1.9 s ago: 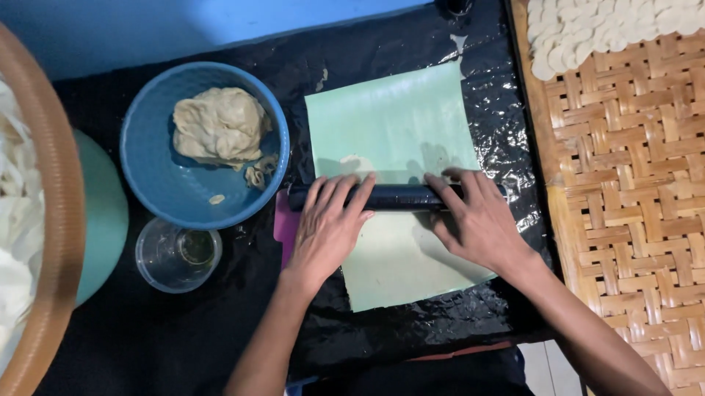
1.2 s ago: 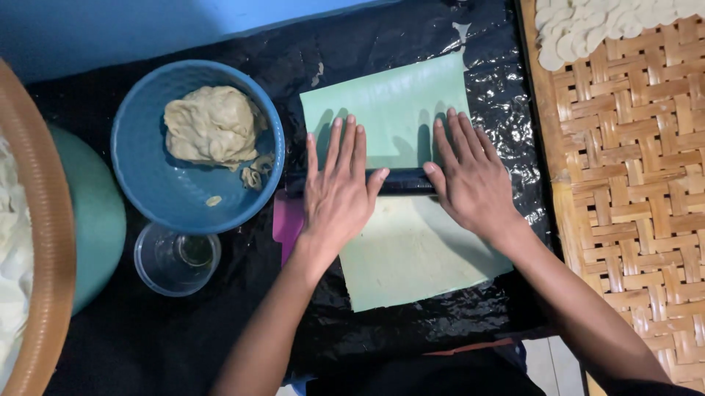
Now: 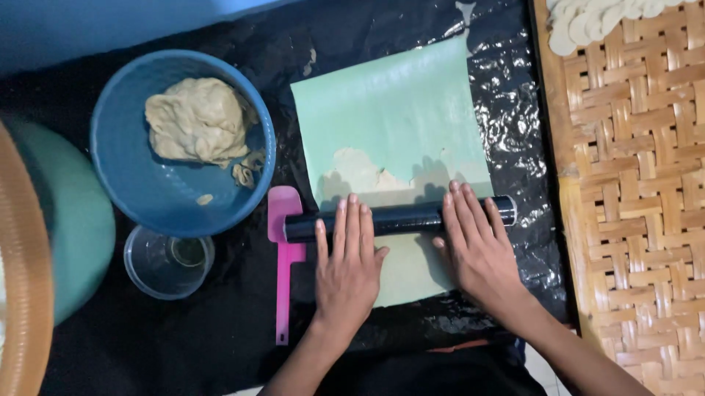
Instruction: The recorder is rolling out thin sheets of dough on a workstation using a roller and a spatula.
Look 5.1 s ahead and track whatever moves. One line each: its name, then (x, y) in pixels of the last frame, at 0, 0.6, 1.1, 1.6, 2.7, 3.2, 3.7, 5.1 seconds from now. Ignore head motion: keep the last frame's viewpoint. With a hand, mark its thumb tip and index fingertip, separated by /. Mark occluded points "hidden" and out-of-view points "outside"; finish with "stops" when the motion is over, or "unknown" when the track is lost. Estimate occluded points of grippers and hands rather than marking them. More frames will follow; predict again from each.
black rolling pin: (400, 219) (401, 198) (399, 181) (404, 153) (412, 193) (409, 187) (414, 194) (414, 194)
pink spatula: (285, 257) (285, 257) (285, 257) (285, 257) (286, 262) (275, 310) (160, 194) (212, 164)
left hand: (385, 251)/(361, 207) (393, 202)/(360, 151) (392, 161)/(356, 115) (389, 112)/(360, 63) (290, 271)/(275, 272) (272, 313)/(252, 300) (163, 202)/(162, 187) (205, 175)/(194, 137)
right hand: (434, 240)/(447, 194) (428, 189)/(444, 137) (425, 151)/(435, 103) (422, 82)/(425, 41) (432, 214)/(432, 167) (419, 188)/(419, 132) (286, 155)/(294, 104) (268, 151)/(270, 107)

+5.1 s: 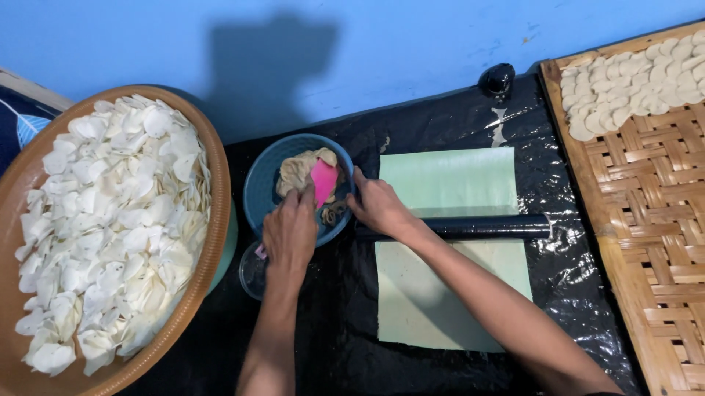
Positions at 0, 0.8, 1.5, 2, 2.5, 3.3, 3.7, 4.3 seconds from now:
black rolling pin: (454, 228) (454, 228) (454, 228) (454, 228) (448, 227) (423, 188) (426, 240) (440, 241)
pink spatula: (317, 194) (306, 196) (308, 186) (310, 180) (320, 195) stops
small piece of dough: hidden hidden hidden (341, 131) (535, 174) (449, 230) hidden hidden
left hand: (309, 204)/(308, 180) (306, 204)/(299, 193) (310, 197)/(301, 188) (313, 192)/(299, 182) (438, 248)/(441, 215) (409, 231)/(391, 207) (410, 263)/(397, 229) (445, 259)/(442, 226)
right hand: (349, 196)/(354, 168) (324, 156)/(322, 145) (324, 154)/(323, 143) (345, 128)/(346, 125) (550, 183)/(541, 172) (466, 258)/(450, 232) (499, 167)/(493, 144) (483, 237)/(484, 207)

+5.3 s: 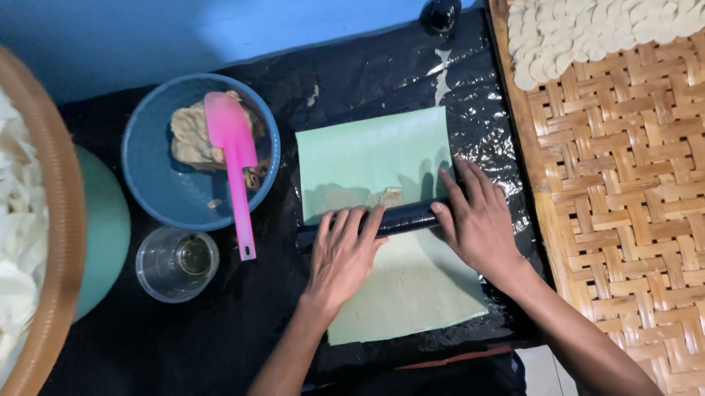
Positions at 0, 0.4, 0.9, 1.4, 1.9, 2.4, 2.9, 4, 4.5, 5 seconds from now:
black rolling pin: (397, 221) (402, 227) (397, 200) (404, 235) (400, 215) (401, 221) (405, 238) (406, 208) (406, 206) (401, 180)
left hand: (386, 243)/(380, 207) (389, 256)/(376, 216) (388, 183)/(372, 143) (394, 257)/(373, 218) (395, 199)/(363, 157) (402, 222)/(366, 180) (397, 257)/(374, 213) (392, 197)/(361, 154) (396, 201)/(361, 159) (383, 146)/(349, 107)
right hand: (436, 205)/(446, 169) (438, 231)/(455, 186) (428, 168)/(438, 129) (440, 242)/(454, 200) (431, 189)/(440, 148) (427, 209)/(446, 167) (429, 241)/(450, 196) (416, 192)/(427, 149) (411, 197)/(430, 150) (398, 133)/(397, 110)

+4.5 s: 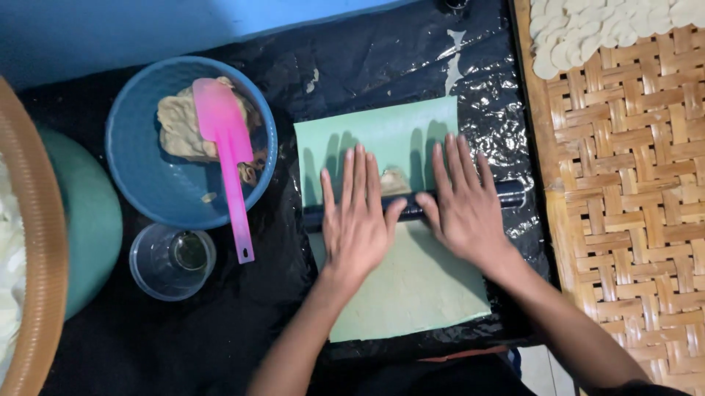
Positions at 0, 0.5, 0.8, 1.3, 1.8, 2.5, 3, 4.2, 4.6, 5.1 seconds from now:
black rolling pin: (413, 207) (408, 178) (417, 199) (417, 187) (413, 172) (413, 192) (410, 184) (417, 200) (414, 156) (412, 136)
left hand: (403, 200)/(365, 154) (391, 143)/(354, 98) (381, 225)/(373, 190) (379, 209)/(375, 173) (385, 175)/(359, 131) (389, 207)/(362, 163) (389, 179)/(362, 133) (396, 221)/(370, 177) (397, 134)/(366, 90) (391, 154)/(381, 114)
right hand: (418, 196)/(441, 145) (407, 127)/(406, 99) (413, 150)/(414, 116) (431, 176)/(436, 156) (419, 149)/(433, 105) (422, 191)/(439, 142) (421, 167)/(434, 119) (435, 216)/(449, 172) (417, 145)/(439, 96) (419, 97)/(428, 63)

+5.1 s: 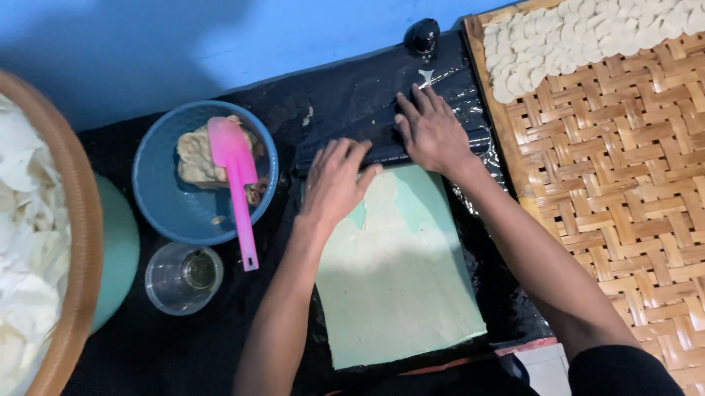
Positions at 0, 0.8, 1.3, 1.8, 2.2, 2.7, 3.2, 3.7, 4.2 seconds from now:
black rolling pin: (394, 153) (400, 203) (396, 188) (399, 197) (391, 164) (391, 139) (379, 118) (379, 43) (321, 133)
left hand: (376, 167)/(366, 135) (380, 220)/(360, 183) (376, 184)/(350, 147) (361, 223)/(359, 191) (365, 145)/(341, 116) (363, 141)/(349, 117) (360, 141)/(340, 118) (348, 109)/(318, 90) (325, 211)/(310, 197)
right hand: (398, 121)/(404, 94) (409, 199)/(410, 162) (398, 175)/(406, 137) (406, 210)/(411, 177) (392, 147)/(397, 115) (395, 97)/(407, 76) (428, 93)/(420, 88) (361, 153)/(366, 136) (368, 141)/(369, 137)

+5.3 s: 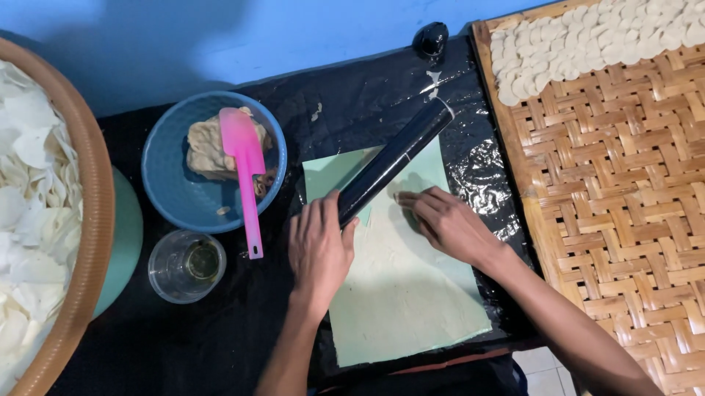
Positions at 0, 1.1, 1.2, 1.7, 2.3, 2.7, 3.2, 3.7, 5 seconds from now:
black rolling pin: (382, 172) (395, 185) (398, 191) (407, 221) (405, 222) (398, 192) (399, 203) (385, 148) (394, 181)
left hand: (357, 219)/(336, 191) (383, 201)/(356, 160) (385, 215)/(361, 174) (399, 269)/(379, 237) (384, 243)/(378, 215) (383, 190)/(360, 153) (378, 226)/(369, 186) (363, 108)/(330, 76) (408, 239)/(369, 185)
right hand: (416, 222)/(405, 203) (412, 172)/(423, 132) (416, 186)/(429, 143) (442, 252)/(448, 212) (429, 228)/(428, 198) (406, 176)/(410, 139) (416, 208)/(428, 169) (388, 113)/(393, 82) (407, 180)/(412, 141)

